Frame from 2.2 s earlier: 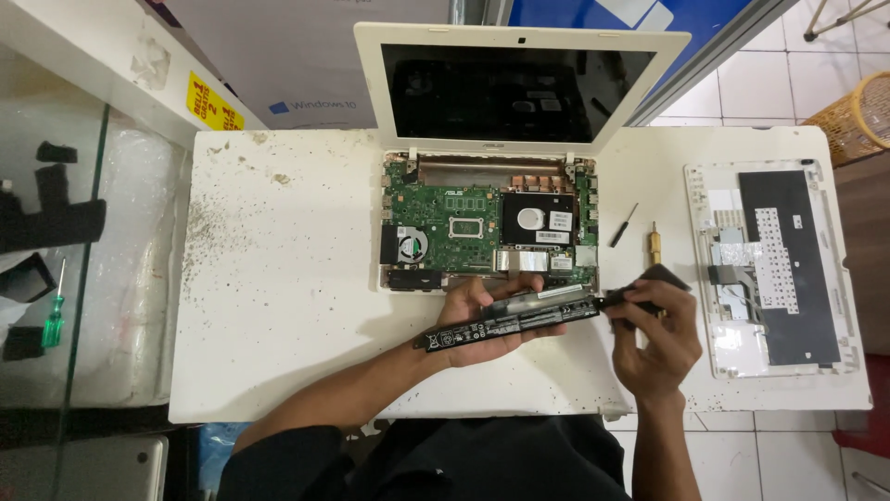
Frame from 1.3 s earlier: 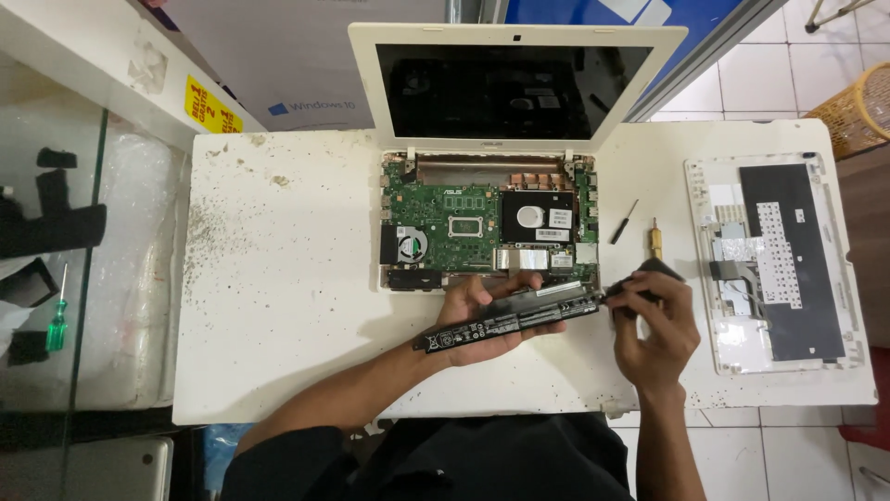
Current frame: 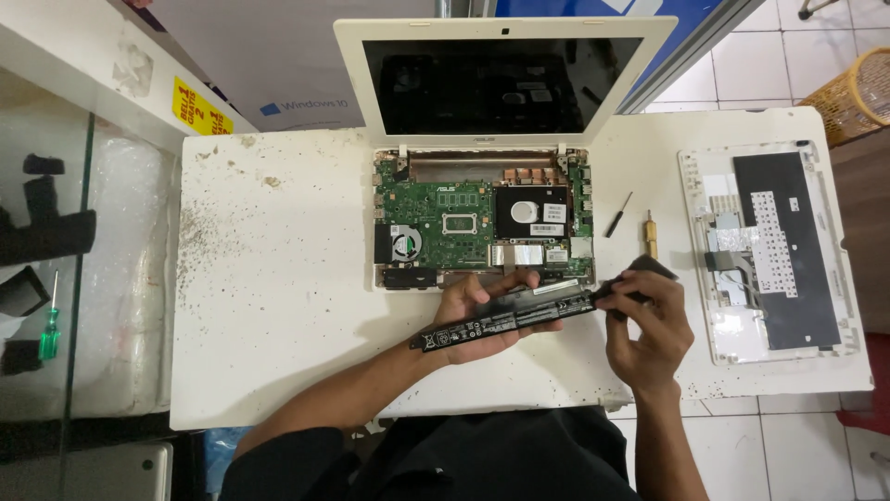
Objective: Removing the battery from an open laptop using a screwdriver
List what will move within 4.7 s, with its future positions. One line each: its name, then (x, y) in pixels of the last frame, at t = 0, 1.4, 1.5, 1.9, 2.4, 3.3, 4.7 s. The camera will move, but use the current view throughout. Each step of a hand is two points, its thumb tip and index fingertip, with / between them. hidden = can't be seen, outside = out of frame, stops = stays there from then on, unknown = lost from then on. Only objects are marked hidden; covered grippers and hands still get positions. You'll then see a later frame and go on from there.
black foam sponge: (641, 273) (640, 264) (656, 262) (625, 272) (637, 271) (654, 258) (622, 252)

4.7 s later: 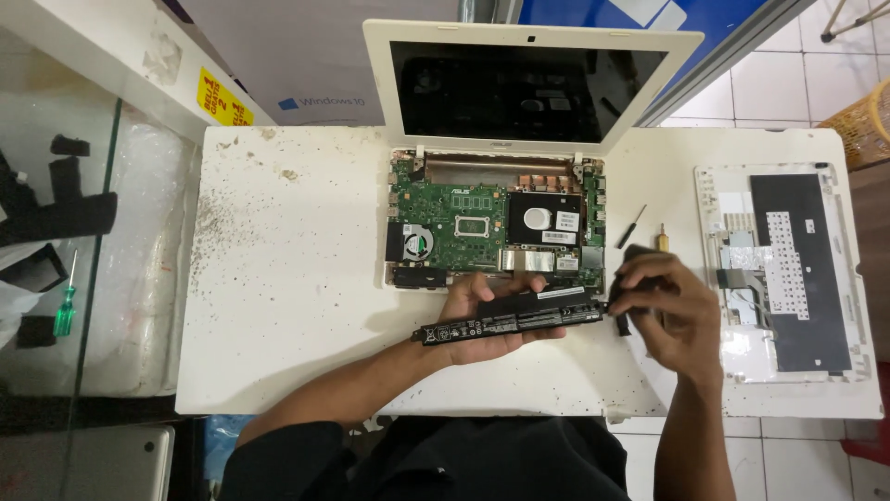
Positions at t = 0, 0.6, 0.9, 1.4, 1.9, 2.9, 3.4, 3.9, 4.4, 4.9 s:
black foam sponge: (636, 262) (650, 258) (646, 262) (650, 267) (662, 269) (658, 269) (656, 266) (637, 271) stops

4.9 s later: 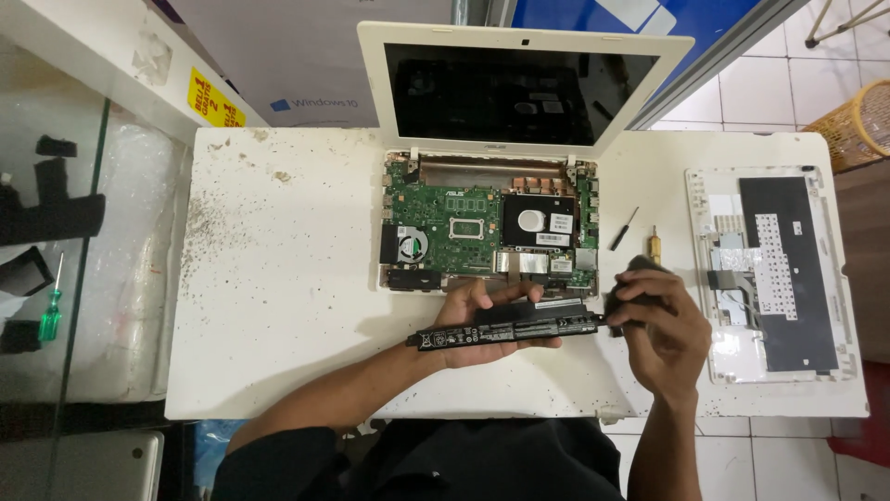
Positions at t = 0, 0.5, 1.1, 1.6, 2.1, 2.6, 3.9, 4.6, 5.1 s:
black foam sponge: (634, 273) (649, 267) (652, 267) (644, 269) (629, 279) (633, 277) (629, 276) (644, 271) (623, 277)

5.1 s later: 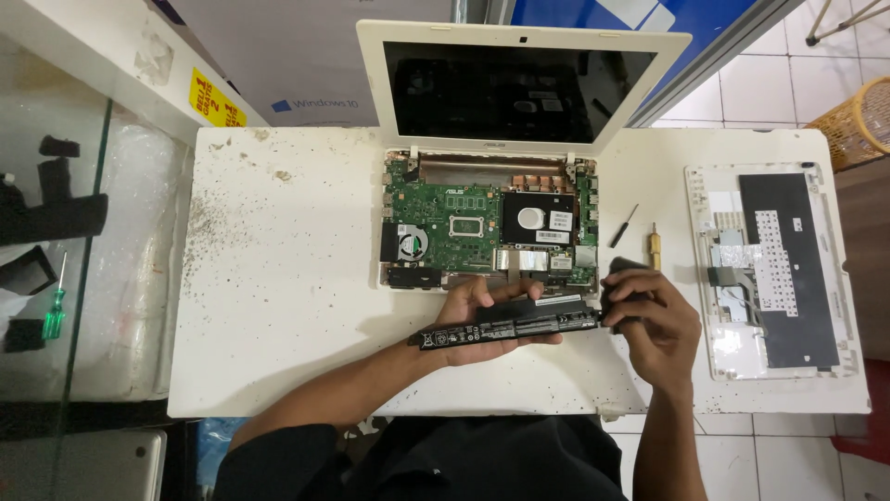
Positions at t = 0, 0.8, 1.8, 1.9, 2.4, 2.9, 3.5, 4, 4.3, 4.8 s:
black laptop battery: (506, 323) (507, 325) (503, 322) (506, 321) (506, 315) (514, 315) (514, 312) (518, 313) (519, 316) (526, 320)
black foam sponge: (622, 273) (637, 267) (624, 270) (653, 261) (603, 288) (576, 290) (547, 285) (516, 299) (552, 285) (519, 311)
left hand: (485, 298)/(530, 290) (487, 298)/(531, 291) (487, 297)/(531, 288) (488, 296)/(531, 287) (491, 299)/(534, 278) (503, 314)/(554, 272) (511, 296)/(555, 264) (510, 284)/(555, 265) (521, 283)/(564, 264) (526, 276)/(574, 263)
right hand: (622, 309)/(608, 319) (628, 300)/(613, 312) (615, 300)/(600, 314) (627, 286)/(608, 301) (551, 309)/(548, 299) (541, 311)/(541, 300) (521, 320)/(524, 300) (514, 327)/(510, 306) (541, 311)/(539, 293) (511, 336)/(507, 320)

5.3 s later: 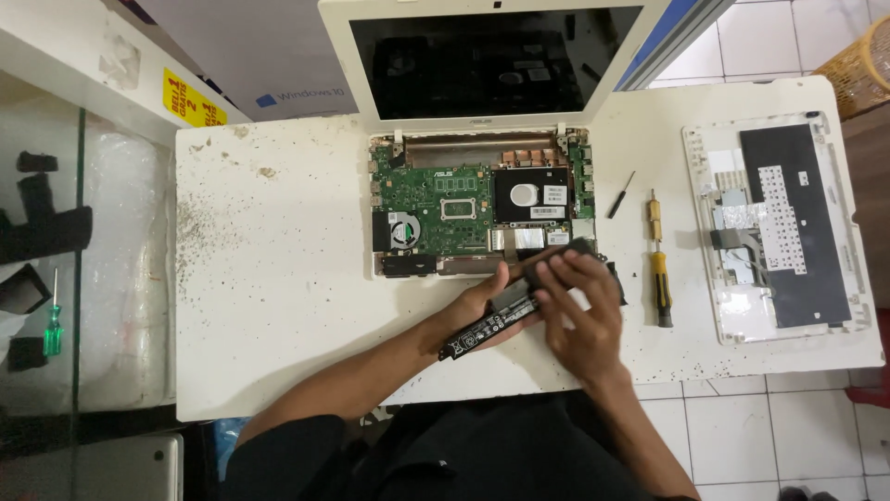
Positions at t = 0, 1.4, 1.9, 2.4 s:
black foam sponge: (556, 260) (537, 303) (576, 258) (533, 279)
left hand: (503, 258)/(560, 244) (529, 287)/(560, 274) (520, 292)/(536, 303) (517, 286)/(529, 290)
right hand: (545, 284)/(539, 267) (517, 339)/(510, 326) (534, 312)/(528, 294) (520, 324)/(512, 305)

